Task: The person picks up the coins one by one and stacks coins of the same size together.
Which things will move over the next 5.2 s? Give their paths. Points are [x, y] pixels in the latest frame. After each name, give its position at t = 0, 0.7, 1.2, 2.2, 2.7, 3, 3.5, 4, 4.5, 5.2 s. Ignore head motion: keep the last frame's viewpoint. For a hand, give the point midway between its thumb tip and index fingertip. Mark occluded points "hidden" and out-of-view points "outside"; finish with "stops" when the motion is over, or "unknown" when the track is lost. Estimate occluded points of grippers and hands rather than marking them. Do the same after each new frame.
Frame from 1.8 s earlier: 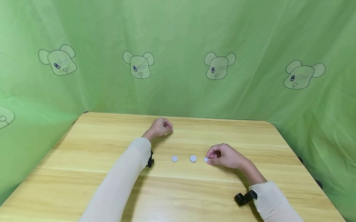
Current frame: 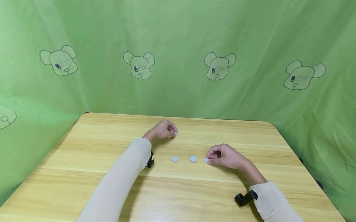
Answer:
small silver coin: [176, 134] [183, 137] [188, 140] [199, 150] [204, 154] [205, 156] [206, 158] stops
left hand: [185, 134] [191, 136] [195, 139] [206, 148] [211, 152] [212, 154] [213, 156] [213, 155] [212, 158] [212, 159]

